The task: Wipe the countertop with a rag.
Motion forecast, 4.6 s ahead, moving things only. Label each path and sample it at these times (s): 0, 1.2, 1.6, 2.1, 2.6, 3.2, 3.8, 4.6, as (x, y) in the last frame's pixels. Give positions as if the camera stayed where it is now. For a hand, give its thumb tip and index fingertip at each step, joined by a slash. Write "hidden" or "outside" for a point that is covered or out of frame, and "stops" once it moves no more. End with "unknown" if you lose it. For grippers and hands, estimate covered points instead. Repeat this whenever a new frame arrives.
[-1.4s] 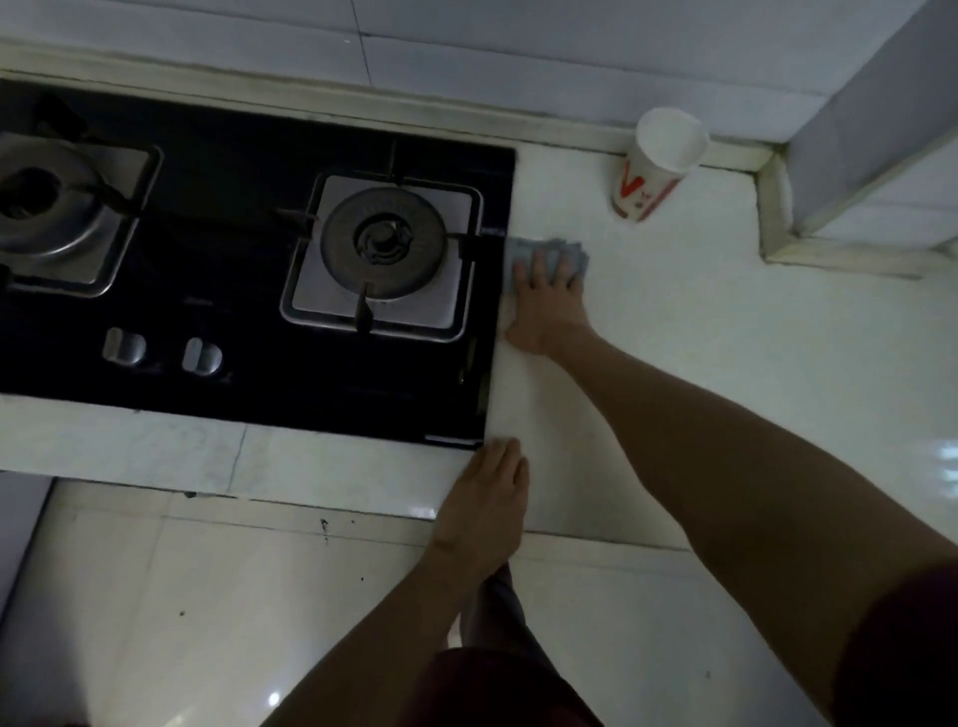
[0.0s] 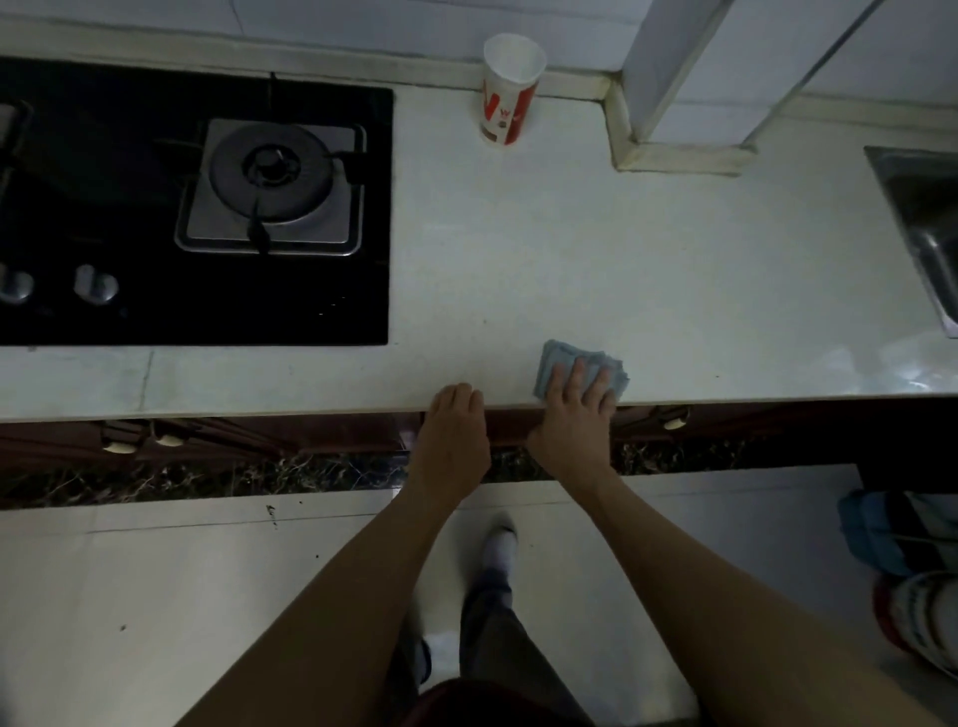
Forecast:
blue-gray rag: (579, 376) (667, 364) (615, 373) (736, 371) (913, 358) (843, 283) (706, 299) (650, 279)
left hand: (476, 433)/(474, 397) (570, 426)/(573, 408) (584, 419)/(582, 404) (689, 406)/(686, 387) (791, 400)/(769, 395) (762, 395)/(749, 380) (730, 416)/(719, 400) (723, 415)/(721, 395)
right hand: (533, 428)/(561, 365) (647, 415)/(651, 354) (608, 418)/(594, 377) (726, 417)/(721, 364) (894, 408)/(901, 351) (814, 320)/(824, 275) (751, 327)/(690, 309) (673, 301)/(634, 271)

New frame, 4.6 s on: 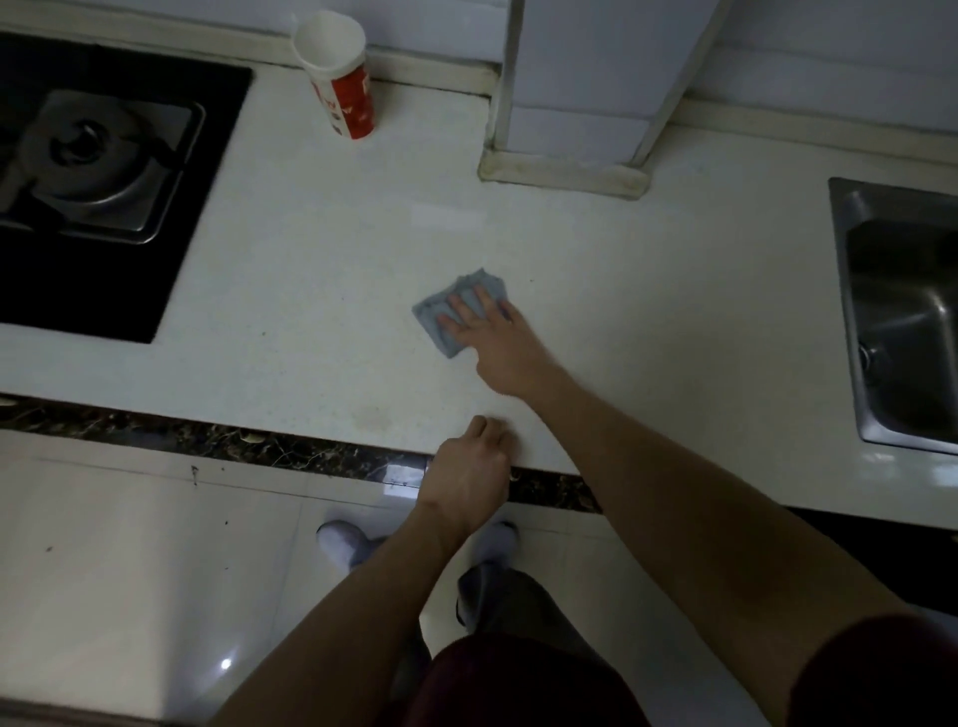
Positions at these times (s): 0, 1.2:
blue-gray rag: (461, 312) (544, 325)
left hand: (488, 485)/(497, 462) (519, 462)/(530, 429)
right hand: (487, 341)/(442, 300) (530, 371)/(523, 309)

